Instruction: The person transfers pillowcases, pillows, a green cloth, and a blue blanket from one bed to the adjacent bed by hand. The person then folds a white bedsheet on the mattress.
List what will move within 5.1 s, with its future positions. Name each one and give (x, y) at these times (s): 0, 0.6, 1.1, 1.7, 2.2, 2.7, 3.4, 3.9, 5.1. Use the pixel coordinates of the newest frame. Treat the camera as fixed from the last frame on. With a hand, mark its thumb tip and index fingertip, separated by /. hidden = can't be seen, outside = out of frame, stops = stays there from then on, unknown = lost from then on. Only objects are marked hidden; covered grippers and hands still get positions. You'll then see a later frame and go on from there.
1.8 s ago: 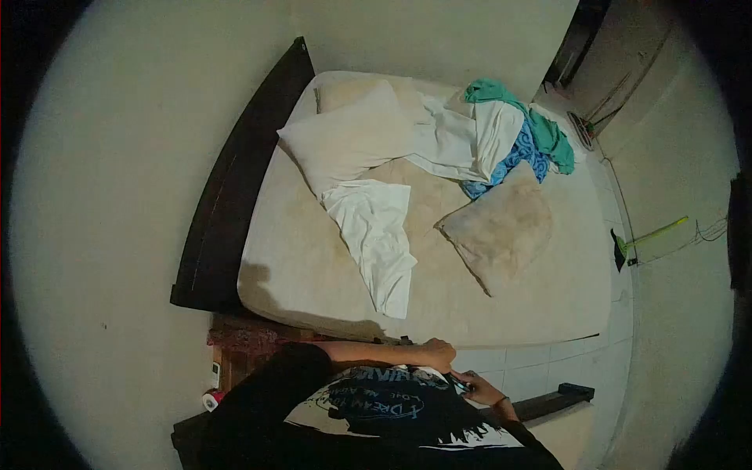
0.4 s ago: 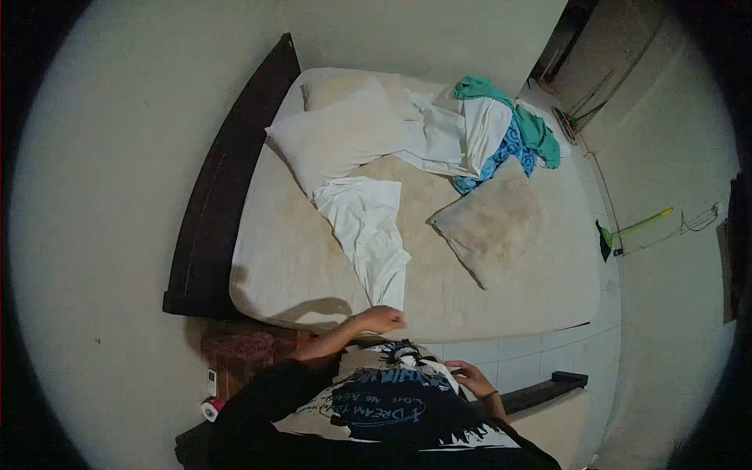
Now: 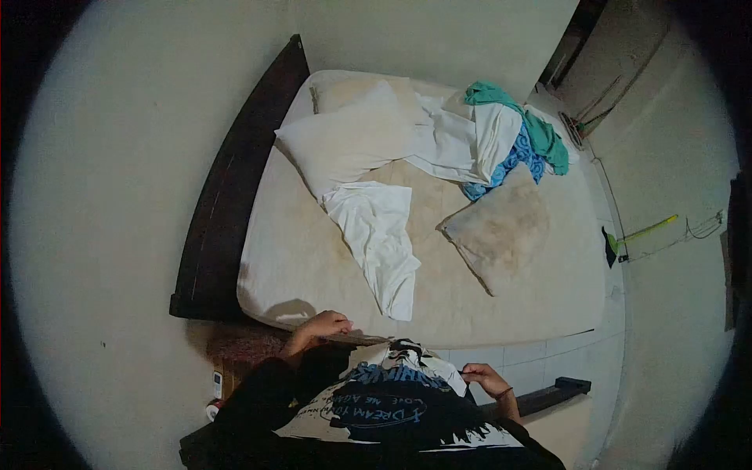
white pillowcase: (378, 237) (378, 237) (378, 237) (378, 237) (378, 237) (378, 237) (396, 228) (438, 255) (544, 444)
left hand: (351, 324)/(347, 331) (363, 346)/(363, 341) (355, 346)/(355, 342) (301, 319)/(291, 313) (351, 283)/(346, 274) (387, 293)/(375, 279) (414, 282)/(413, 281) (424, 279)/(427, 292) (529, 423)/(530, 420)
right hand: (464, 378)/(462, 379) (446, 374)/(447, 373) (450, 354)/(449, 356) (445, 374)/(449, 374) (437, 342)/(439, 341) (440, 422)/(438, 424) (452, 326)/(452, 324) (462, 293)/(460, 277) (521, 452)/(522, 455)

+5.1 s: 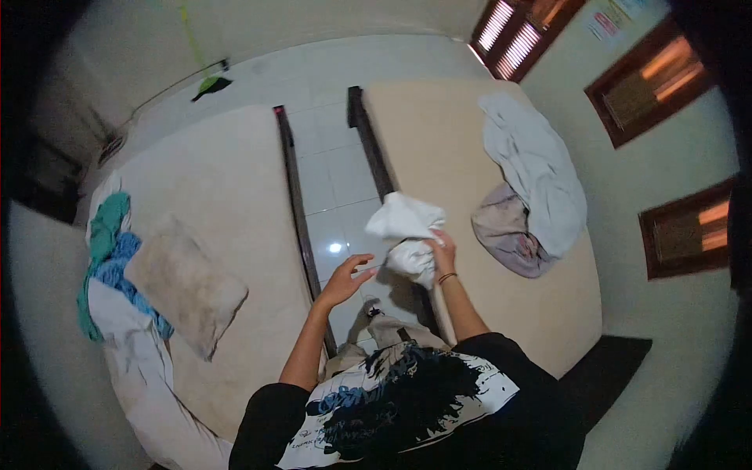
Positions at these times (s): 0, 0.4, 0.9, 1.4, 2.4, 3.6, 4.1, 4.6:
white pillowcase: (408, 233) (492, 206) hidden hidden hidden (466, 209) stops
stained gray pillow: (188, 286) (188, 286) (188, 286) (188, 286) (231, 339) (274, 255) (410, 259) (464, 293)
left hand: (374, 272)/(372, 258) (351, 263)/(348, 255) (219, 320)/(217, 316) (195, 325)/(199, 327) (241, 384)/(247, 380) (227, 285)/(225, 285) (360, 233)/(357, 233) (443, 254)/(446, 231)
right hand: (427, 240)/(431, 231) (466, 230)/(466, 230) (252, 264)/(252, 263) (204, 280)/(210, 274) (192, 284)/(190, 262) (326, 233)/(351, 220) (464, 304)/(483, 313) (478, 339)/(492, 344)

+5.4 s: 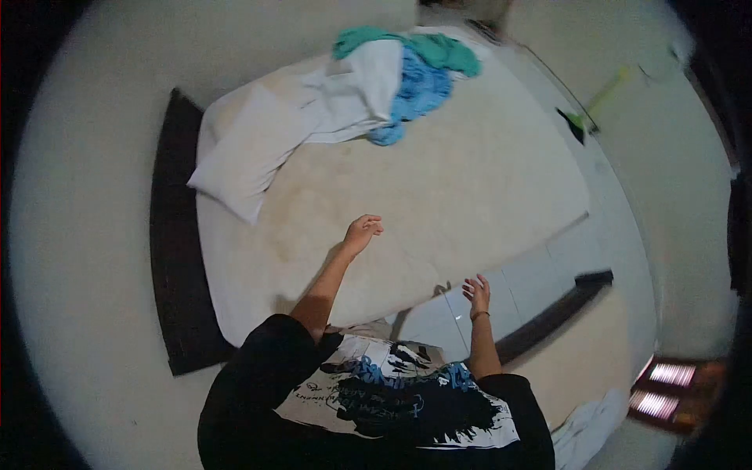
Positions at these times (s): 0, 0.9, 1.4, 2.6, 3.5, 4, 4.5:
white pillow: (250, 150) (250, 150) (251, 171) (284, 217) (345, 246) (481, 280) (520, 327)
left hand: (377, 225)/(381, 219) (265, 247)/(265, 249) (248, 224)/(253, 241) (292, 274)/(297, 277) (334, 274)/(330, 260) (454, 302)/(447, 287) (503, 315)/(505, 306)
right hand: (473, 279)/(478, 274) (363, 237)/(367, 229) (381, 267)/(377, 249) (343, 249)/(342, 249) (407, 257)/(406, 263) (527, 301)/(526, 294) (523, 377)/(522, 375)

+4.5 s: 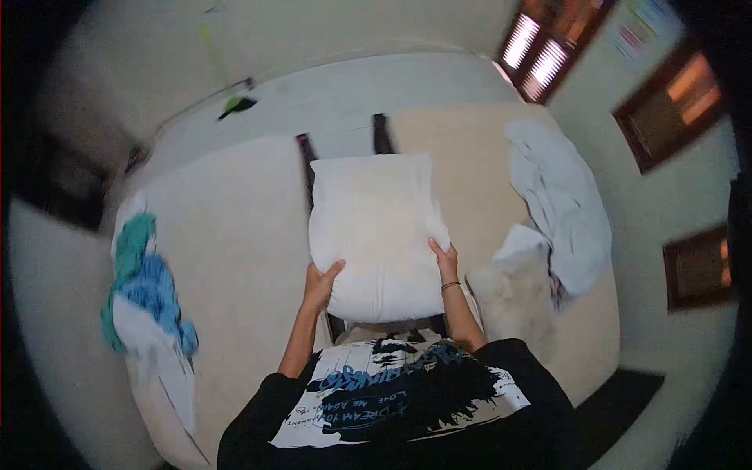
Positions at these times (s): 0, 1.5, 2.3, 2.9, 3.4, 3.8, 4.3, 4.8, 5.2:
white pillow: (376, 237) hidden hidden (455, 387) stops
green cloth: (134, 239) (134, 239) (134, 239) (134, 239) (134, 239) (134, 239) (134, 239) (134, 239) (118, 277)
left hand: (341, 264)/(339, 258) (218, 152)/(224, 157) (198, 101)/(202, 103) (161, 109)/(163, 108) (131, 135)/(132, 136) (117, 157)/(117, 158) (93, 200)/(94, 203) (86, 234)/(88, 238) (96, 252)/(107, 254)
right hand: (431, 240)/(432, 238) (283, 154)/(284, 155) (249, 80)/(248, 83) (181, 92)/(180, 98) (146, 115)/(145, 120) (118, 144)/(118, 149) (94, 198)/(95, 203) (90, 250)/(85, 258) (102, 252)/(105, 255)

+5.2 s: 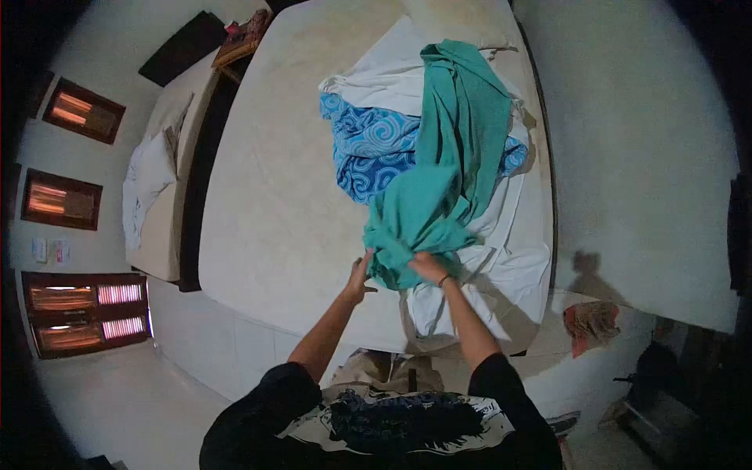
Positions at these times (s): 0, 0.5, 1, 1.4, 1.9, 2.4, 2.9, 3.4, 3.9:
green cloth: (411, 229) (401, 284) (369, 299) (361, 247) (331, 289) (250, 311) (269, 298) (236, 295) (242, 302)
green cloth: (464, 117) (464, 117) (457, 132) (404, 256) (375, 266) (271, 295) (298, 289) (260, 286) (259, 294)
white bedsheet: (493, 253) (493, 253) (493, 253) (493, 253) (493, 253) (459, 240) (465, 233) (425, 249) (423, 242)
left hand: (374, 253)/(369, 257) (379, 290)/(380, 288) (340, 298)/(345, 300) (381, 271)/(378, 266) (301, 296)/(304, 294) (237, 320)/(234, 314) (235, 296)/(241, 296) (204, 301)/(209, 298) (215, 312)/(221, 306)
right hand: (408, 265)/(412, 263) (447, 207)/(474, 189) (416, 231)/(421, 229) (359, 372)/(360, 365) (469, 262)/(488, 244) (430, 260)/(444, 250) (452, 287)/(455, 285) (312, 350)/(319, 347) (299, 352)/(302, 348)

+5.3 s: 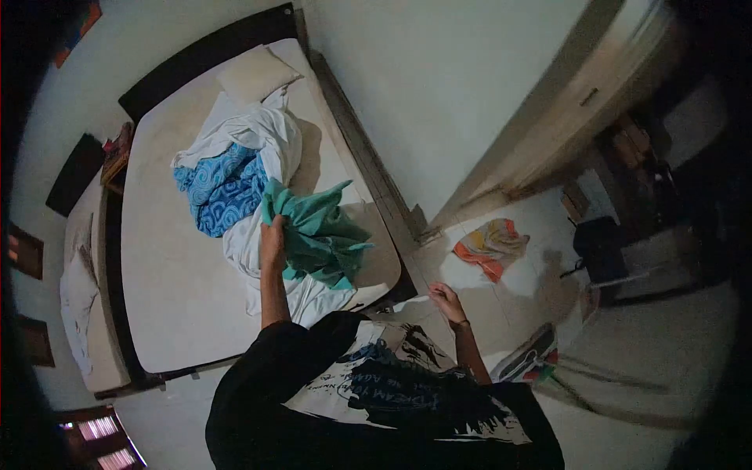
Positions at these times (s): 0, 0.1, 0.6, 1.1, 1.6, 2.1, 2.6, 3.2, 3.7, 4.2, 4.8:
green cloth: (309, 235) (314, 216) (324, 199) (332, 195) (330, 233) (261, 129) (261, 135) (271, 146) (276, 160) (266, 117) (310, 200)
green cloth: (327, 235) (331, 213) (330, 192) (332, 188) (332, 224) (270, 127) (268, 134) (276, 144) (282, 158) (273, 115) (317, 194)
cream pillow: (257, 75) (257, 75) (257, 75) (257, 75) (257, 75) (257, 75) (257, 75) (251, 76) (253, 77) (262, 60) (277, 104)
left hand: (281, 220)/(281, 219) (290, 202)/(293, 202) (314, 192)/(310, 186) (341, 197)/(302, 199) (327, 234)/(318, 236) (258, 128)/(252, 135) (248, 131)/(241, 137) (261, 140)/(252, 141) (262, 150)/(251, 153) (253, 113)/(248, 118) (294, 205)/(298, 205)
right hand: (430, 294)/(432, 284) (422, 269)/(428, 255) (329, 198)/(322, 184) (339, 181)/(330, 183) (335, 189)/(327, 187) (287, 85)/(288, 88) (293, 81)/(300, 80) (283, 82)/(286, 74) (282, 91)/(284, 88) (285, 61)/(290, 60) (300, 131)/(307, 130)

